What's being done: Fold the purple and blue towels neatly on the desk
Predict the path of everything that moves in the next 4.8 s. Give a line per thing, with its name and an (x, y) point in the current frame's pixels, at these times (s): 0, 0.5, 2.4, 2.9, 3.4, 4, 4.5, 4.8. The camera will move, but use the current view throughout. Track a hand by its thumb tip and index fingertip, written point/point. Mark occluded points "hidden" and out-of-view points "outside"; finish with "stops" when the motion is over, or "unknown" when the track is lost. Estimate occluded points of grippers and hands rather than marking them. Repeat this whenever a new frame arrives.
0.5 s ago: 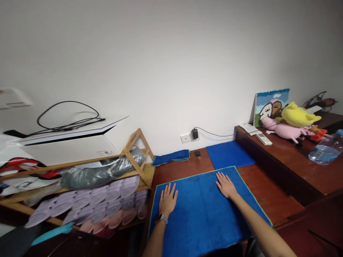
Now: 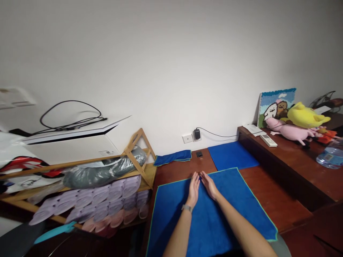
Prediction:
left hand: (192, 179)/(193, 173) (155, 187)/(164, 179) unknown
right hand: (207, 175)/(203, 171) (243, 169)/(234, 169) (239, 169)/(237, 170) (239, 169)/(238, 170) (240, 168)/(239, 168) (215, 183)/(211, 182) (256, 179)/(248, 177) (250, 177)/(244, 175)

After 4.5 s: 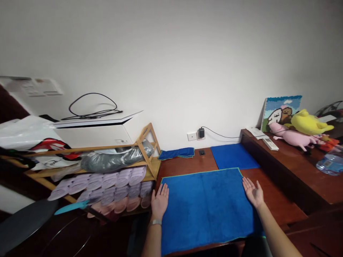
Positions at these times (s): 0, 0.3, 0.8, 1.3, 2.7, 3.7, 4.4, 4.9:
left hand: (156, 190)/(161, 183) (160, 187)/(162, 181) (193, 195)/(199, 189) (171, 199)/(177, 192) (155, 221)/(159, 212) (178, 232)/(175, 217) (194, 219)/(192, 204) (175, 208)/(171, 199)
right hand: (256, 180)/(248, 178) (250, 177)/(244, 175) (216, 192)/(210, 189) (239, 191)/(232, 188) (266, 209)/(255, 206) (240, 222)/(240, 208) (221, 211)/(221, 197) (236, 202)/(238, 190)

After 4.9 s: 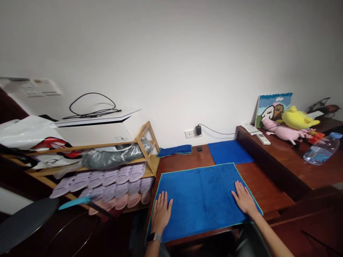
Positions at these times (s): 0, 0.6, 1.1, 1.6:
left hand: (173, 201)/(170, 193) (181, 191)/(179, 181) (186, 179)/(185, 172) (169, 181)/(166, 175)
right hand: (230, 193)/(233, 183) (216, 183)/(217, 173) (207, 177)/(209, 169) (228, 172)/(230, 166)

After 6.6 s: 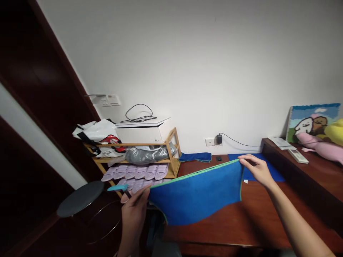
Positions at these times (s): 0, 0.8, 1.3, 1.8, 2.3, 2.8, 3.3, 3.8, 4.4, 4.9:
blue towel with green trim: (196, 196) (220, 211) (211, 203) stops
left hand: (149, 189)/(150, 186) (176, 181)/(175, 178) (196, 200)/(196, 193) (200, 204)/(201, 196) (175, 206)/(178, 200) (202, 210)/(203, 200) (199, 207)/(199, 197) (190, 199)/(189, 194) (209, 201)/(208, 193) (201, 199)/(199, 189)
right hand: (240, 160)/(238, 160) (262, 180)/(260, 176) (228, 200)/(225, 194) (224, 201)/(222, 195) (249, 200)/(242, 197) (221, 208)/(222, 199) (226, 206)/(226, 196) (247, 194)/(239, 195) (217, 203)/(217, 194) (219, 197)/(221, 188)

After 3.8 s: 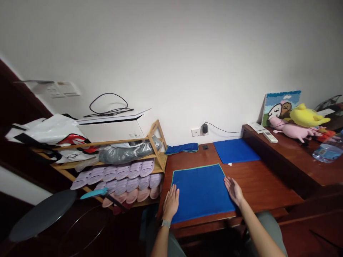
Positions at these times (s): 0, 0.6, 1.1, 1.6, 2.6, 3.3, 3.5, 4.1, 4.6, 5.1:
left hand: (179, 191)/(178, 186) (198, 189)/(197, 182) (190, 188)/(188, 180) (182, 185)/(177, 178) (186, 175)/(182, 169) (183, 177)/(179, 171) (191, 180)/(188, 172) (186, 191)/(182, 182) (191, 205)/(188, 191) (199, 198)/(197, 185)
right hand: (231, 176)/(225, 178) (205, 189)/(205, 181) (208, 183)/(208, 175) (216, 179)/(219, 172) (211, 170)/(214, 163) (215, 171)/(217, 165) (208, 176)/(209, 168) (216, 183)/(218, 175) (218, 196)/(220, 185) (207, 193)/(208, 182)

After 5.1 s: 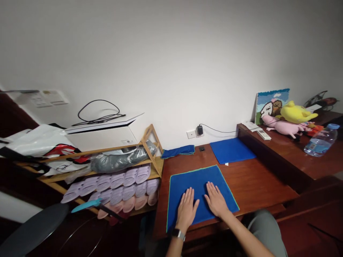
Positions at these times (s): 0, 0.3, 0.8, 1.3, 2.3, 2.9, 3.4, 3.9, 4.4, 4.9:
blue towel with green trim: (198, 194) (198, 194) (198, 194) (198, 194) (198, 194) (198, 199) (205, 200) (227, 179) (229, 135) (228, 149)
left hand: (197, 201)/(194, 188) (193, 199)/(188, 189) (195, 196)/(192, 186) (185, 199)/(180, 190) (178, 184)/(175, 178) unknown
right hand: (205, 195)/(206, 184) (210, 193)/(212, 183) (206, 189)/(208, 179) (218, 188)/(220, 179) (211, 175)/(213, 168) (236, 221)/(227, 210) (251, 194)/(244, 189) (261, 144)/(257, 145) (255, 131)/(253, 129) (253, 158)/(250, 155)

